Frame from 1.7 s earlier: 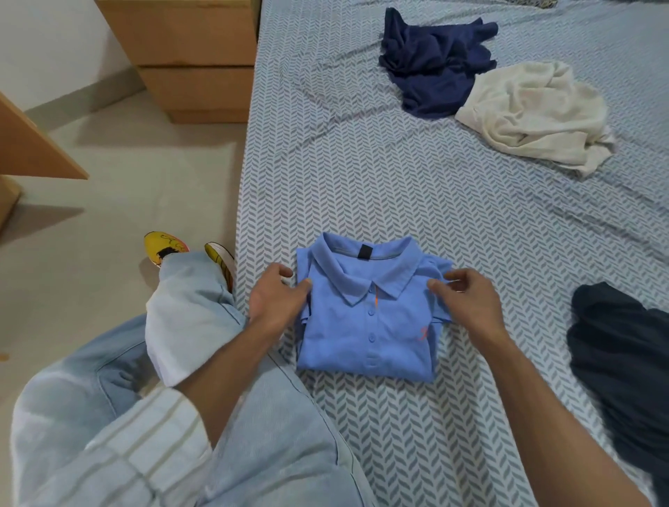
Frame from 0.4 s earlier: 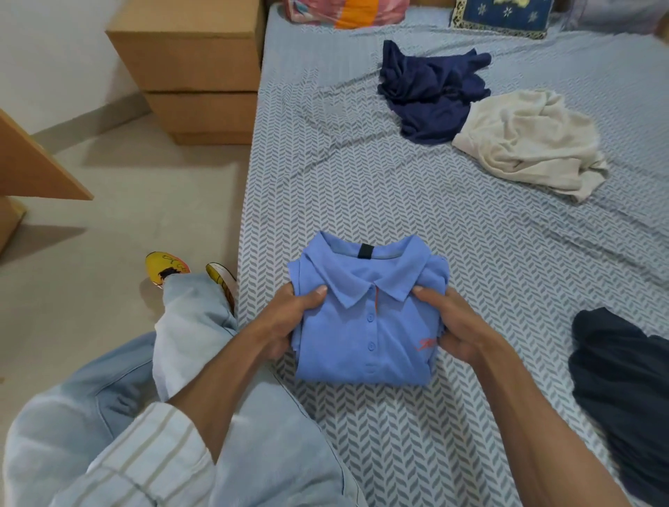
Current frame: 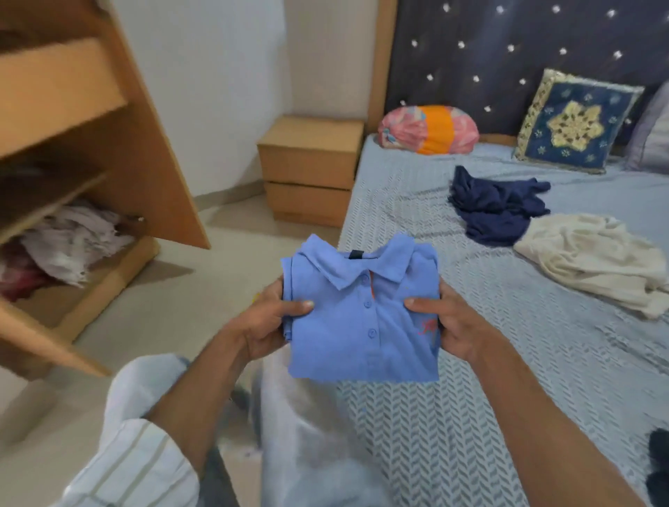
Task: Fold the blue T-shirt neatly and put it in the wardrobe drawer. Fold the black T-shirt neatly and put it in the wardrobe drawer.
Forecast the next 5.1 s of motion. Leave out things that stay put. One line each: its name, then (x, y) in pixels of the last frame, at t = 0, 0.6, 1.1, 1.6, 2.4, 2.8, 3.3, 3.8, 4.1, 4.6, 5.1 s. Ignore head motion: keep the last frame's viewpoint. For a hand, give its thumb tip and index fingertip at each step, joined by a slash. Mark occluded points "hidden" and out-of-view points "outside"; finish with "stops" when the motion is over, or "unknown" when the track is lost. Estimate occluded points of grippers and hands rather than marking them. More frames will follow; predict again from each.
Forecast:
light blue polo T-shirt: (363, 314) (213, 259) (132, 170) outside outside outside outside outside outside outside hidden
left hand: (318, 311)/(322, 283) (174, 267)/(178, 248) (80, 184)/(89, 171) outside outside outside outside outside outside (125, 31)/(134, 38) (328, 172)/(337, 182)
right hand: (402, 305)/(396, 275) (249, 254)/(248, 232) (167, 162)/(177, 162) outside outside outside outside outside outside (210, 62)/(217, 62) (405, 244)/(414, 248)

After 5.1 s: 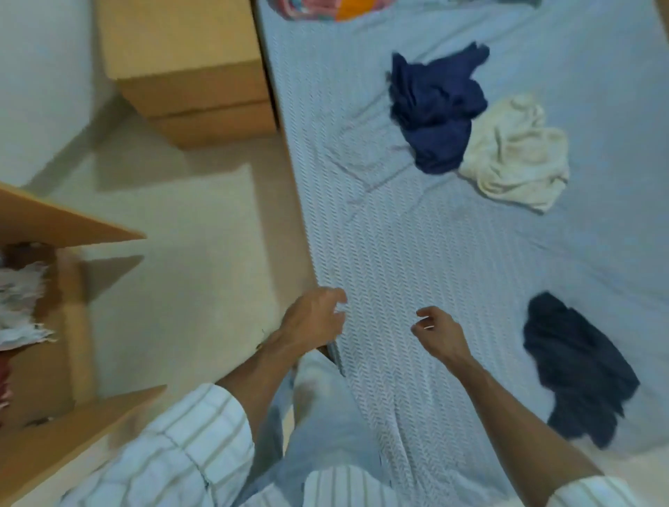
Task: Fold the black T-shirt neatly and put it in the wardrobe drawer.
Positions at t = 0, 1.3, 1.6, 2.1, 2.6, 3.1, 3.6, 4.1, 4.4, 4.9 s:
black polo T-shirt: (580, 366) (580, 366) (587, 370) (537, 367) (479, 361) (458, 345) (467, 328) (475, 338) (448, 341) (463, 316)
left hand: (343, 312)/(346, 301) (432, 353)/(426, 341) (485, 363)/(482, 348) (484, 334)/(497, 348) (449, 367)/(453, 363) (442, 337)/(451, 313) (483, 337)/(487, 316) (477, 322)/(482, 311) (483, 371)/(485, 347) (453, 279)/(451, 267)
right hand: (412, 331)/(415, 319) (451, 341)/(455, 327) (545, 370)/(573, 356) (478, 361)/(476, 355) (462, 323)/(444, 331) (453, 335)/(445, 325) (554, 305)/(547, 297) (539, 329)/(534, 320) (545, 317)/(533, 311) (529, 329)/(525, 316)

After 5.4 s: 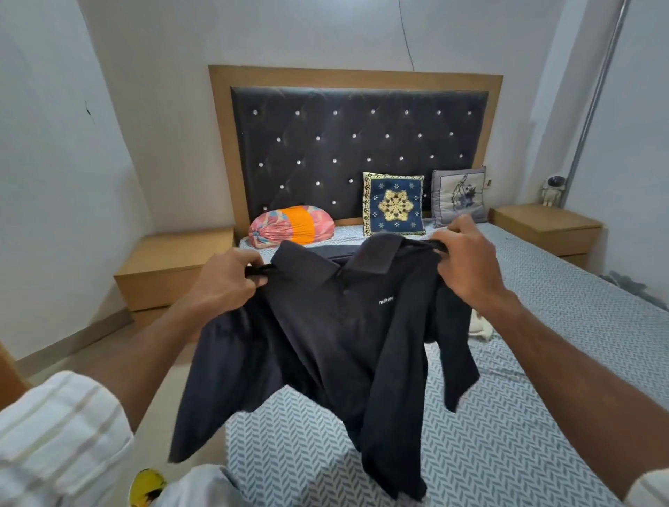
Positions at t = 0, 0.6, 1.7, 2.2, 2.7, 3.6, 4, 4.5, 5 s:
black polo T-shirt: (345, 345) (376, 413) (364, 314) (372, 424) (369, 429) (365, 430) (363, 420) (365, 412) (414, 447)
left hand: (264, 277)/(264, 274) (286, 368)/(299, 368) (283, 351)/(307, 350) outside outside outside outside (493, 472)/(491, 474) (511, 411)/(508, 408)
right hand: (442, 253)/(431, 241) (448, 368)/(439, 373) (471, 347)/(436, 336) outside/(466, 497) outside (504, 447)/(510, 451) (535, 427)/(539, 425) (559, 460)/(561, 458) (571, 459)/(566, 463)

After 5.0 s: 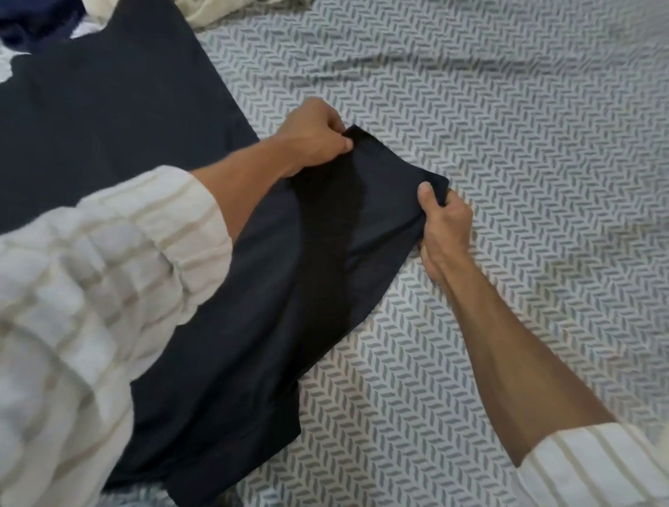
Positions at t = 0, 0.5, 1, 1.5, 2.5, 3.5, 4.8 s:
black polo T-shirt: (209, 272) (132, 247) (158, 265) (70, 356) outside (61, 328) (118, 271)
left hand: (345, 145)/(340, 142) (315, 204)/(306, 149) (179, 393)/(167, 346) outside outside (69, 502)/(55, 469) outside
right hand: (420, 185)/(415, 191) (412, 185)/(412, 194) (381, 231)/(429, 209) outside/(43, 485) outside (82, 339)/(83, 304) (41, 332)/(49, 323)

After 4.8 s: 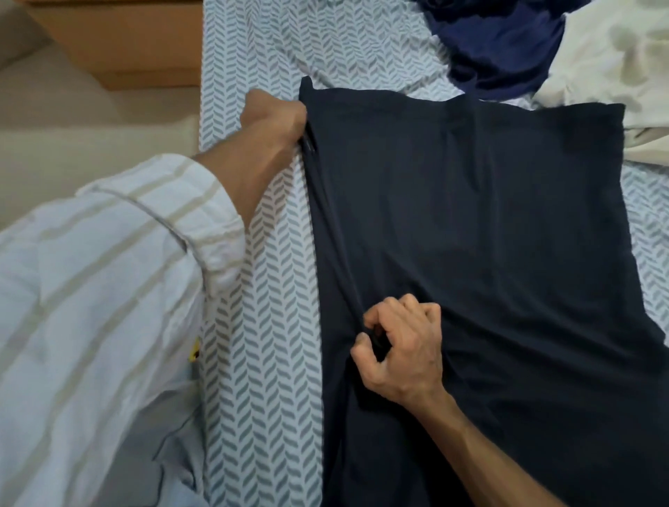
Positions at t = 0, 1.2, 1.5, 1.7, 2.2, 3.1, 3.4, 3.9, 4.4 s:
black polo T-shirt: (481, 335) (525, 334) (536, 322) (527, 315) (541, 374) (548, 409) (549, 417) (544, 414) (523, 383)
left hand: (303, 109)/(273, 104) (352, 89)/(353, 79) (422, 62)/(430, 51) (445, 87)/(440, 93) (399, 336)/(359, 347) outside outside outside (473, 383)/(480, 369)
right hand: (363, 332)/(371, 328) (447, 338)/(451, 344) (455, 347)/(466, 356) (456, 345)/(466, 353) (462, 351)/(469, 361) (535, 474)/(521, 422) (579, 414)/(565, 412) (533, 395)/(546, 368) (500, 321)/(488, 333)

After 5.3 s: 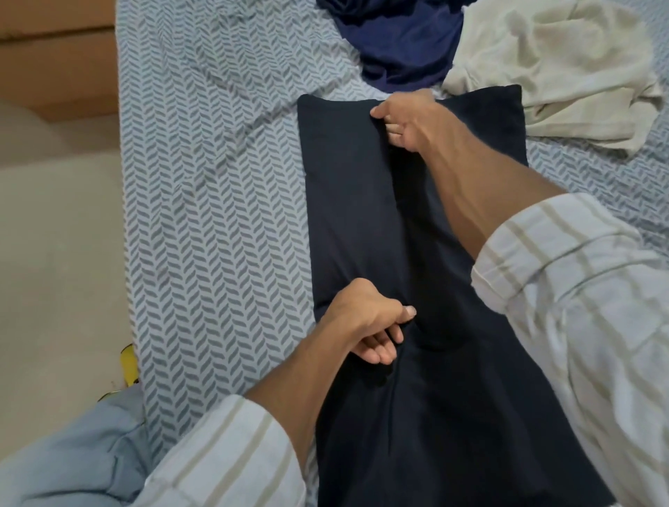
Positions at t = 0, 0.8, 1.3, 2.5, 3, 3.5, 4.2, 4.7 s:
black polo T-shirt: (429, 314) (430, 326) (442, 336) (438, 388) (421, 368) (411, 330) (410, 339) (412, 340)
left hand: (410, 307)/(397, 337) (410, 314)/(393, 348) (443, 398)/(415, 343) (378, 440)/(385, 431) (381, 390)/(370, 357) (448, 314)/(424, 312) (428, 336)/(413, 341) (425, 332)/(408, 339)
right hand: (372, 123)/(382, 110) (559, 277)/(575, 268) (665, 377)/outside outside/(459, 459) (455, 436)/(454, 431) (463, 190)/(456, 189) (410, 94)/(412, 99) (394, 160)/(384, 132)

